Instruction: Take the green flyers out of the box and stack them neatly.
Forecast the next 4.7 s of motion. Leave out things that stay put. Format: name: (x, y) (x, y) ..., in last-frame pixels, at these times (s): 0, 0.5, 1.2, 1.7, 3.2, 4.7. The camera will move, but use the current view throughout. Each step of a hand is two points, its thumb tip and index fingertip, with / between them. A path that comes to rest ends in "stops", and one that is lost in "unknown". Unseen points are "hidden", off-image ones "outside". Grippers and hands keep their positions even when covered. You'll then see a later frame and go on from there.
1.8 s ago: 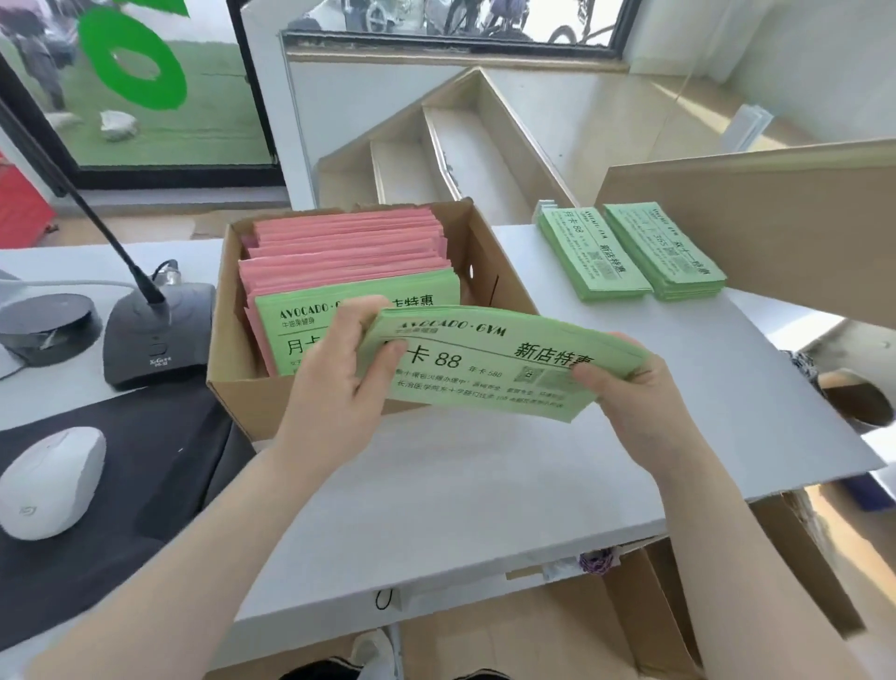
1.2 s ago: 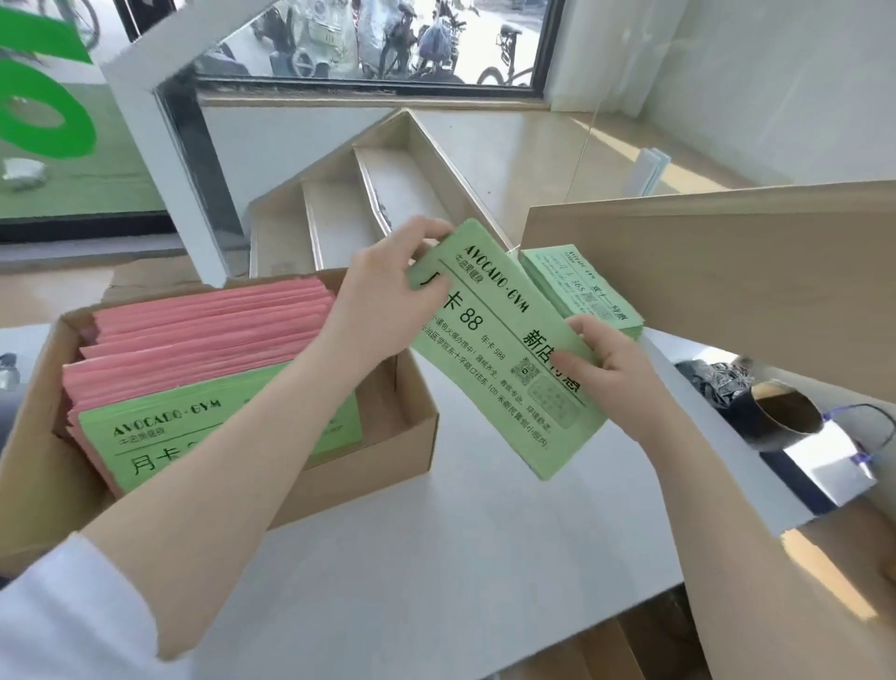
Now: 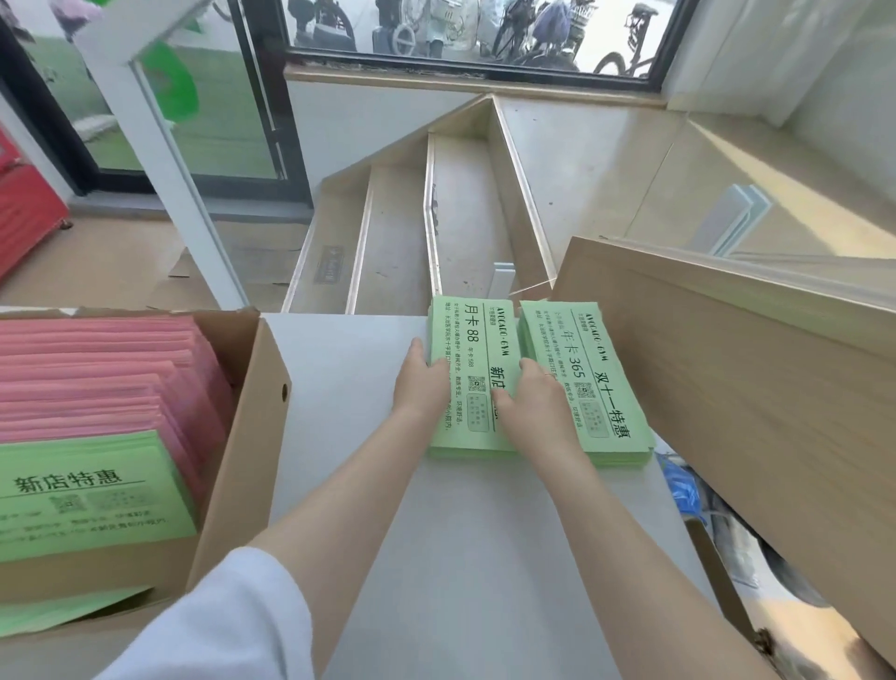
bundle of green 88 flyers: (49, 494) (49, 494) (40, 505) (76, 492) outside outside
left hand: (440, 368)/(442, 348) (459, 399)/(428, 346) outside outside outside outside
right hand: (495, 384)/(506, 376) (502, 389)/(523, 342) outside (21, 521)/outside outside outside

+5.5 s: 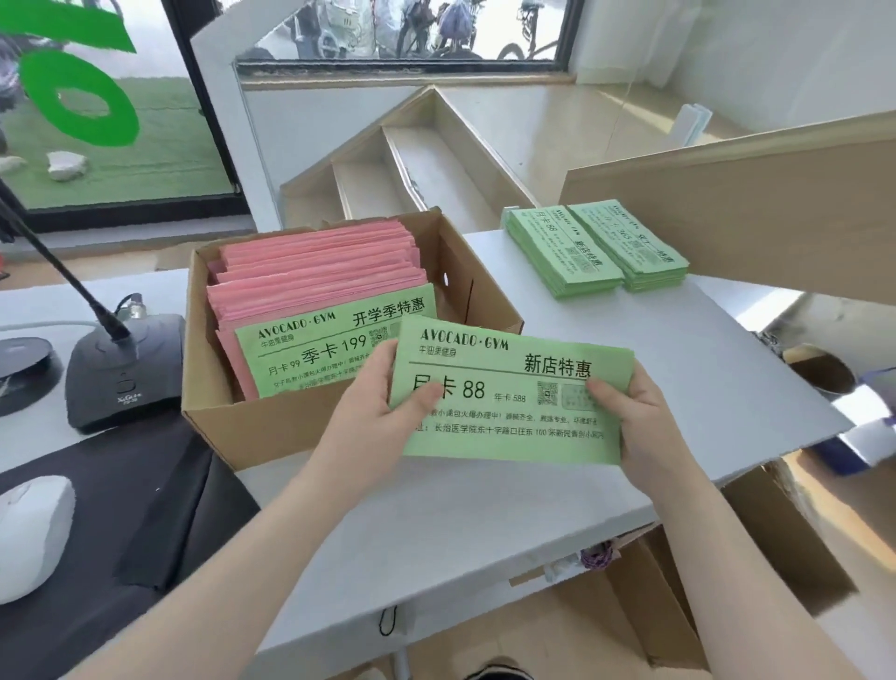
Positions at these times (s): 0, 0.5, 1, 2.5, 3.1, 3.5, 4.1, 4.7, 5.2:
bundle of green 88 flyers: (510, 393) (602, 292) (633, 245) (609, 259) (623, 239) (631, 235) stops
bundle of green 199 flyers: (336, 348) (336, 348) (336, 348) (336, 348) (336, 348) (336, 348) (336, 348) (356, 355) (357, 362)
left hand: (438, 379)/(441, 347) (602, 292)/(561, 247) (618, 209)/(602, 190) (590, 205)/(592, 213) (639, 243)/(643, 245) (668, 228)/(629, 231) (544, 234)/(553, 219) (320, 315)/(354, 287) (328, 322)/(348, 279)
right hand: (583, 379)/(581, 356) (660, 308)/(664, 288) (679, 239)/(680, 229) (625, 197)/(607, 207) (673, 242)/(650, 237) (677, 240)/(669, 236) (554, 241)/(530, 242) (423, 302)/(429, 288) (407, 329)/(410, 328)

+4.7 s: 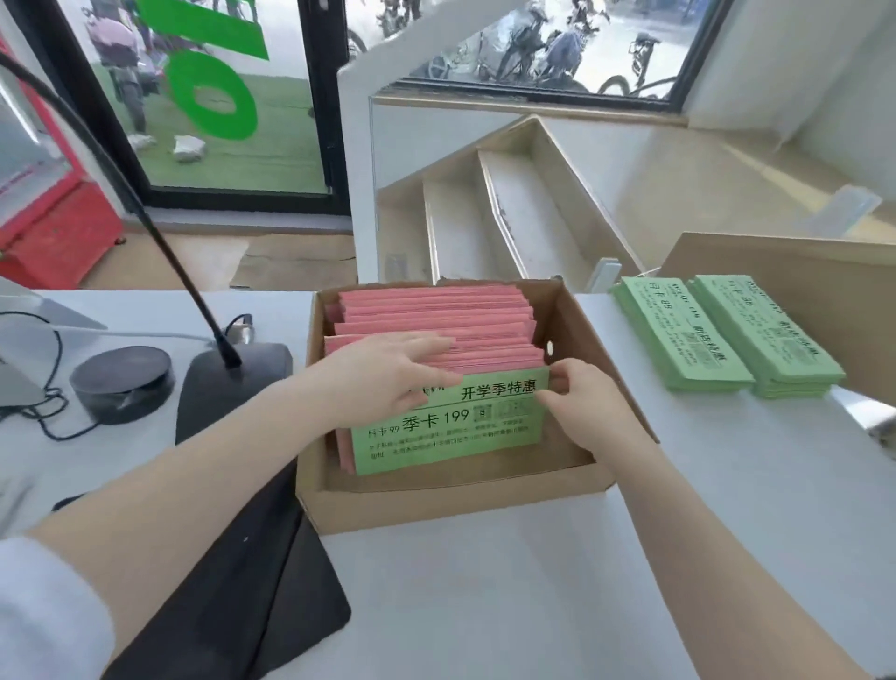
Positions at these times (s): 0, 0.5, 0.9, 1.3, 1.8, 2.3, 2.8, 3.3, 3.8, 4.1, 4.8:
bundle of green 199 flyers: (448, 418) (456, 429) (455, 431) (468, 411) (536, 446) (543, 558) (582, 543) (705, 402) (679, 333) stops
left hand: (434, 390)/(472, 363) (440, 398)/(464, 351) (434, 399)/(463, 347) (442, 402)/(446, 368) (472, 480)/(472, 467) (496, 642)/(488, 604) (517, 586)/(539, 579) (670, 354)/(690, 299) (717, 350)/(698, 339) (750, 356)/(673, 322) (704, 380)/(658, 328)
right hand: (537, 387)/(542, 368) (519, 417)/(522, 416) (524, 417)/(533, 415) (533, 394)/(529, 396) (657, 481)/(705, 486) (688, 601)/(710, 592) (709, 582)/(720, 574) (810, 453)/(800, 442) (751, 359)/(747, 341) (740, 354)/(741, 341) (724, 377)/(724, 358)

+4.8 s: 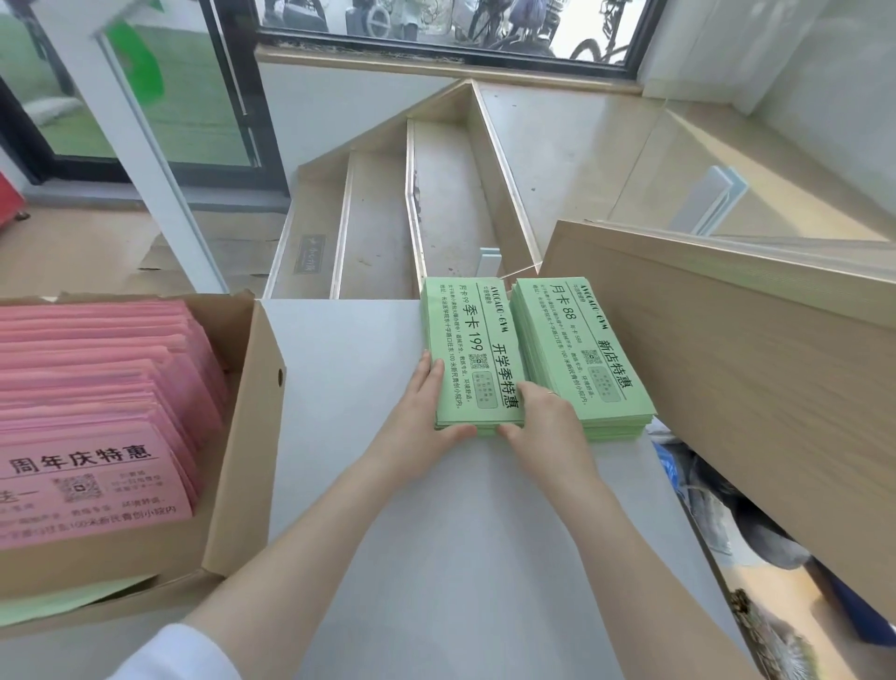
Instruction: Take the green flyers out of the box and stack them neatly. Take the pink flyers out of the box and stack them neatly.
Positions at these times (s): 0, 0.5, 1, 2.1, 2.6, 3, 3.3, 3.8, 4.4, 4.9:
bundle of pink 99 flyers: (49, 484) (49, 484) (27, 487) outside outside outside outside outside outside (290, 656)
left hand: (472, 422)/(435, 351) (353, 415)/(339, 319) outside outside outside outside outside outside outside outside
right hand: (501, 418)/(510, 391) (378, 393)/(372, 377) outside outside outside outside outside outside outside outside

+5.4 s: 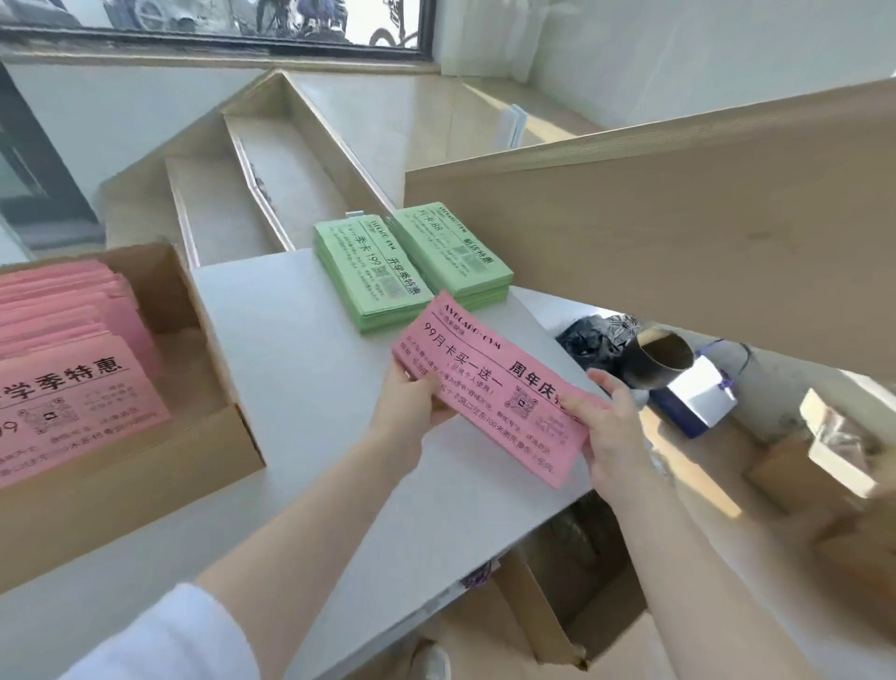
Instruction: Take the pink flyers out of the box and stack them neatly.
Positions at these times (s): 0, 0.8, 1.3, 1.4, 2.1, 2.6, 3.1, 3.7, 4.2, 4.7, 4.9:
bundle of pink 99 flyers: (497, 387) (516, 375) (527, 371) (527, 352) stops
bundle of pink 199 flyers: (49, 411) (49, 411) (49, 411) (49, 411) (54, 423) (85, 430) (90, 441) (105, 575) (183, 620) (217, 557) (234, 556)
left hand: (434, 383)/(431, 347) (507, 367)/(507, 334) (516, 366)/(520, 334) (500, 357)/(495, 323) outside outside outside outside outside outside outside/(12, 636)
right hand: (558, 395)/(576, 374) (546, 345)/(537, 326) (551, 337)/(539, 320) (546, 324)/(535, 308) outside outside outside outside (225, 662)/(211, 601) (245, 624)/(255, 598) (257, 606)/(276, 577)

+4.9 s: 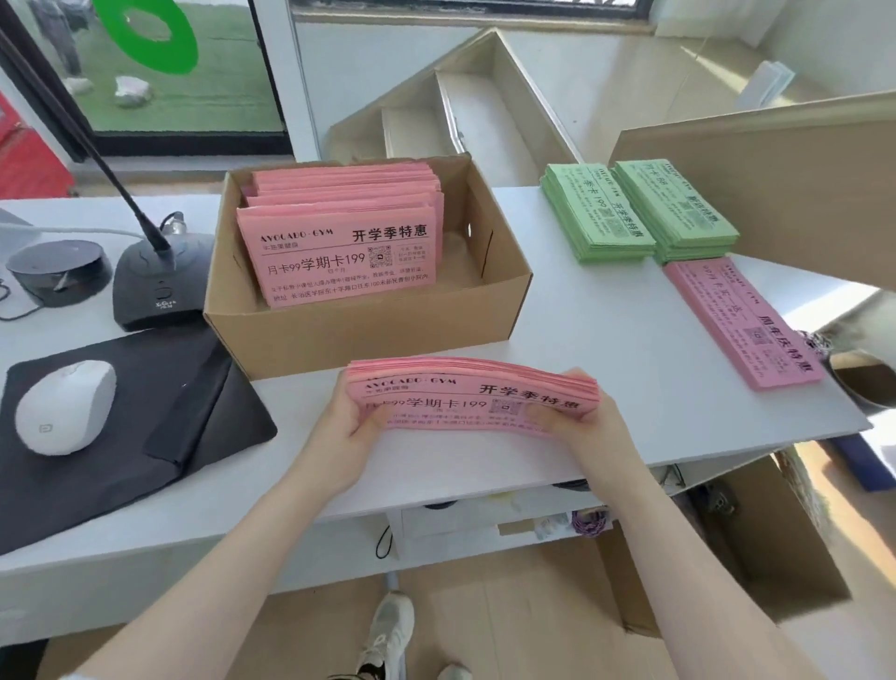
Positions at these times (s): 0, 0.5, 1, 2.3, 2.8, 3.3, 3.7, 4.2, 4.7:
bundle of pink 199 flyers: (470, 397) (625, 387) (741, 331) (713, 344) (720, 334) (720, 309) stops
left hand: (383, 407)/(393, 374) (548, 351)/(562, 326) (710, 287)/(695, 267) (717, 266)/(679, 253) (751, 331)/(704, 312) (747, 318)/(720, 287) (590, 276)/(604, 250) (271, 193)/(299, 169) (300, 235)/(304, 178)
right hand: (524, 412)/(536, 399) (704, 389)/(708, 369) (830, 353)/(847, 338) (755, 279)/(731, 266) (811, 339)/(796, 315) (819, 307)/(808, 283) (602, 272)/(595, 264) (352, 220)/(332, 203) (370, 255)/(348, 223)

